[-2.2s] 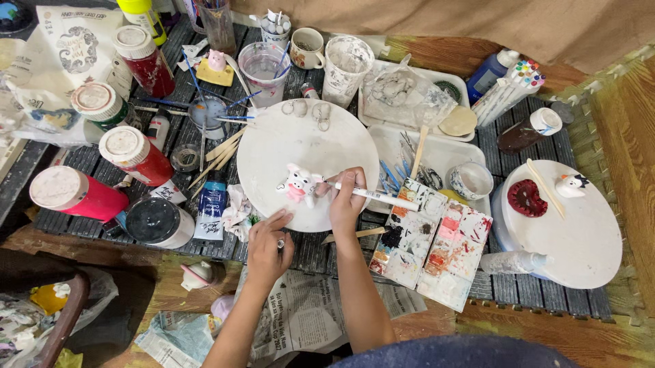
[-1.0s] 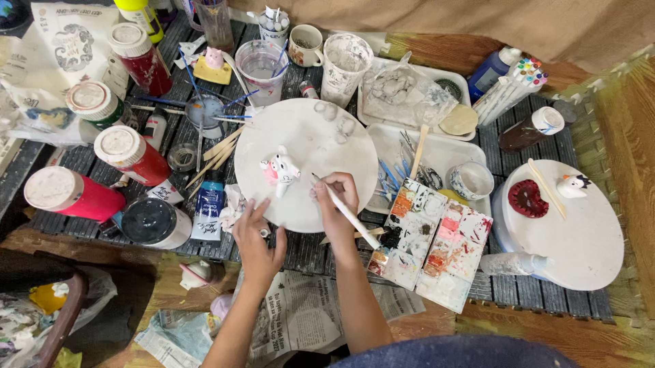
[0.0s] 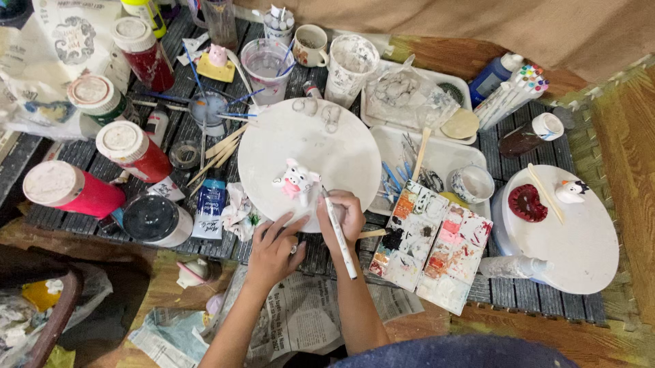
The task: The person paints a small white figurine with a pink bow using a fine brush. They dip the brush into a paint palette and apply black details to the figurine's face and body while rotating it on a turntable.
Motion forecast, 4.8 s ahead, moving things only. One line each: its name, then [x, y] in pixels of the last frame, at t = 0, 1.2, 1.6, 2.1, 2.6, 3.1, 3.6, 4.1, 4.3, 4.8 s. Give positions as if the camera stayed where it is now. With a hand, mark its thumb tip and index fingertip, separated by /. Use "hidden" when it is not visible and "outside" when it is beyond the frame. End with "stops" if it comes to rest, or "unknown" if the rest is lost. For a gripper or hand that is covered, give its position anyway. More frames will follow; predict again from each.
white marker pen: [339, 232] [337, 230] [338, 229] [339, 228] [339, 229] [338, 227] [338, 227] [362, 229] stops
small pen cap: [294, 248] [293, 250] [293, 249] [293, 249] [293, 249] [294, 249] [294, 248] [283, 245] [266, 235] [295, 258]
left hand: [302, 241]/[292, 242] [302, 242]/[292, 243] [301, 242]/[293, 243] [302, 243]/[293, 244] [301, 243]/[293, 243] [302, 242]/[292, 243] [302, 243]/[293, 242] [292, 236]/[282, 239] [278, 231]/[267, 226] [305, 249]/[295, 250]
right hand: [321, 199]/[332, 198] [317, 197]/[330, 196] [319, 197]/[332, 195] [320, 196]/[333, 194] [319, 197]/[332, 195] [319, 196]/[331, 194] [318, 195]/[331, 193] [339, 195]/[345, 195] [342, 196]/[347, 196] [349, 196]/[358, 193]

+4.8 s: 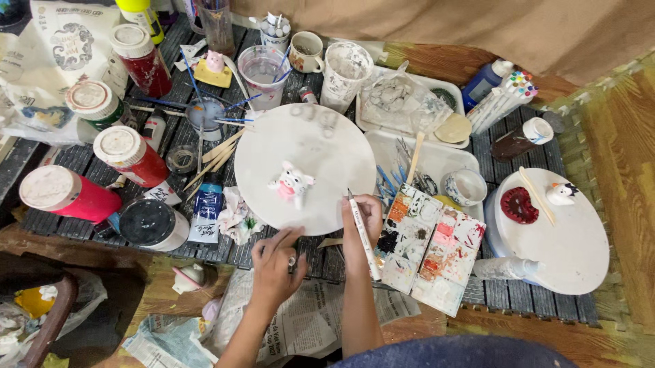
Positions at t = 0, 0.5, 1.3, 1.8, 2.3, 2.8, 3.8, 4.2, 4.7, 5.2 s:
white marker pen: [363, 235] [408, 246] [391, 234] [387, 234] [375, 235] [351, 236] [347, 233] stops
small pen cap: [292, 263] [282, 250] [274, 246] [269, 243] [293, 252] stops
left hand: [302, 254]/[292, 254] [296, 246]/[285, 241] [280, 237]/[264, 226] [284, 240]/[274, 238] [303, 247]/[293, 249] stops
right hand: [346, 201]/[355, 197] [383, 211]/[381, 213] [370, 205]/[372, 203] [369, 202]/[373, 201] [362, 197]/[364, 201] [338, 203]/[338, 207] stops

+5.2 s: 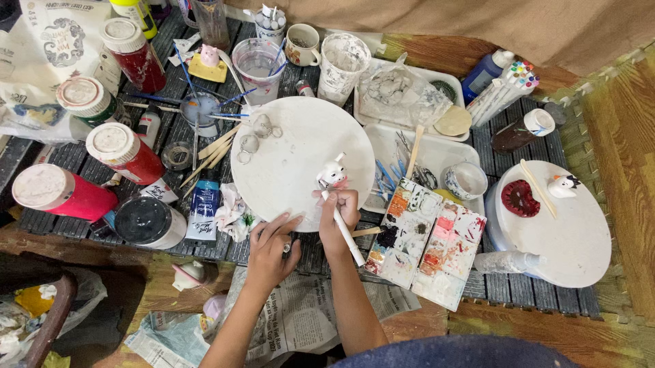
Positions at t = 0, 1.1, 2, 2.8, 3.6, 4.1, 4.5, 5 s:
small pen cap: [287, 247] [309, 255] [299, 248] [299, 250] [297, 250] [297, 250] [291, 248] [288, 247]
left hand: [296, 240]/[287, 244] [315, 249]/[308, 250] [306, 243]/[298, 243] [305, 243]/[297, 245] [305, 244]/[296, 245] [304, 244]/[296, 246] [298, 240]/[289, 242] [296, 239]/[288, 243]
right hand: [331, 194]/[332, 198] [340, 198]/[346, 196] [333, 193]/[343, 191] [330, 194]/[340, 191] stops

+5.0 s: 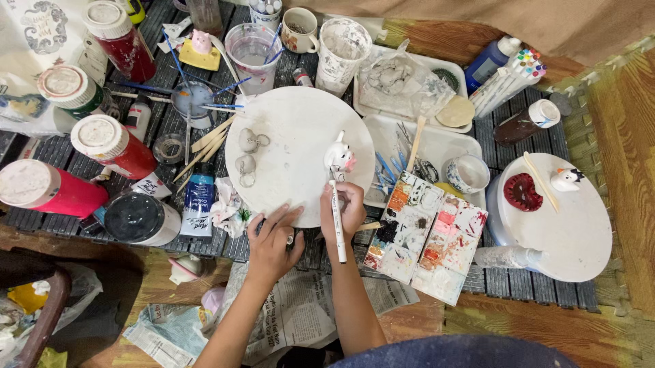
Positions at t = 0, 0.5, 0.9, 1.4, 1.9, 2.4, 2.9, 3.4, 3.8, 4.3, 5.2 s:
white marker pen: [337, 217] [363, 234] [380, 223] [380, 225] [369, 217] [368, 217] [367, 216] [370, 216] stops
white figurine with pink bow: [339, 156] [339, 156] [339, 156] [349, 152] [349, 156] [349, 155] [348, 155] [348, 156] [350, 156] [348, 157] [267, 161]
small pen cap: [290, 239] [290, 233] [321, 152] [325, 144] [321, 155] [322, 155] [322, 155] [322, 156] [323, 156] [321, 156] [301, 162]
left hand: [298, 231]/[289, 235] [304, 228]/[294, 224] [327, 174]/[326, 132] [345, 171]/[335, 142] [343, 176]/[328, 155] [344, 175]/[328, 154] [344, 176]/[329, 155] [345, 176]/[330, 155] [345, 176]/[331, 154] [344, 179]/[329, 154] [323, 182]/[310, 159]
right hand: [327, 187]/[339, 185] [357, 193]/[355, 186] [377, 193]/[374, 185] [375, 196]/[370, 185] [361, 183]/[363, 187] [358, 182]/[360, 187] [357, 181]/[359, 187] [361, 182]/[362, 187] [362, 181]/[361, 186] [359, 185]/[359, 190] [371, 191]/[380, 178]

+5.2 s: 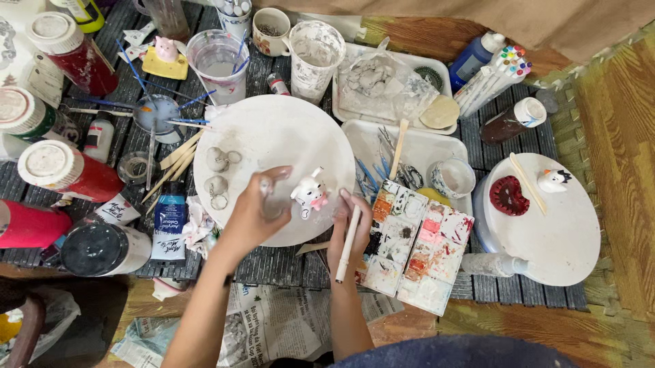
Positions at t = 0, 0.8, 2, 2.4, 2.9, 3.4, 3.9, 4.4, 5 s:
white marker pen: [348, 241] [354, 252] [348, 236] [308, 241] [279, 246] [271, 243] stops
small pen cap: [266, 186] [226, 247] [227, 248] [223, 243] [217, 245] stops
left hand: [292, 206]/[275, 183] [249, 240]/[234, 222] [242, 248]/[230, 243] [241, 241]/[226, 236] [235, 240]/[220, 240] stops
right hand: [345, 210]/[354, 196] [346, 218]/[345, 206] [319, 209]/[320, 213] [284, 221]/[293, 226] [260, 230]/[272, 232] [254, 229]/[268, 230] [251, 232]/[265, 233] [254, 232]/[268, 234] [256, 228]/[269, 231]

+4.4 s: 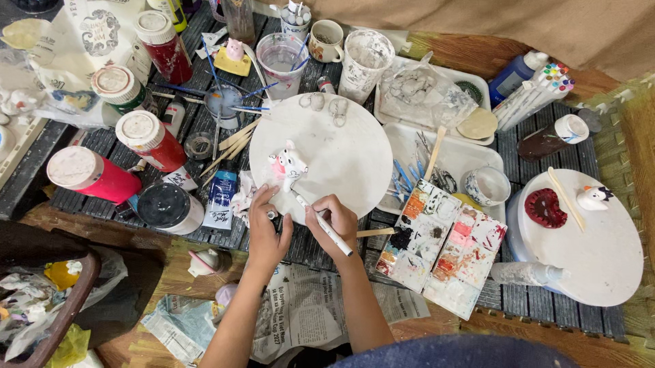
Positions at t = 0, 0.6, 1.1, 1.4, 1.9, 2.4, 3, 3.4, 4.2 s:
white marker pen: [322, 223] [322, 221] [323, 220] [325, 221] [325, 218] [327, 219] [326, 216] [325, 217] [352, 223]
left hand: [287, 214]/[276, 209] [287, 215]/[275, 211] [287, 215]/[275, 211] [288, 215]/[275, 210] [289, 215]/[278, 210] [289, 216]/[277, 211] [289, 216]/[278, 211] [289, 216]/[278, 211] [274, 211]/[265, 212]
right hand: [306, 207]/[319, 210] [308, 204]/[320, 208] [309, 205]/[320, 209] [309, 205]/[320, 211] [310, 203]/[322, 209] [313, 201]/[324, 208] [312, 200]/[323, 205] [310, 201]/[322, 205] [339, 208]/[344, 207]

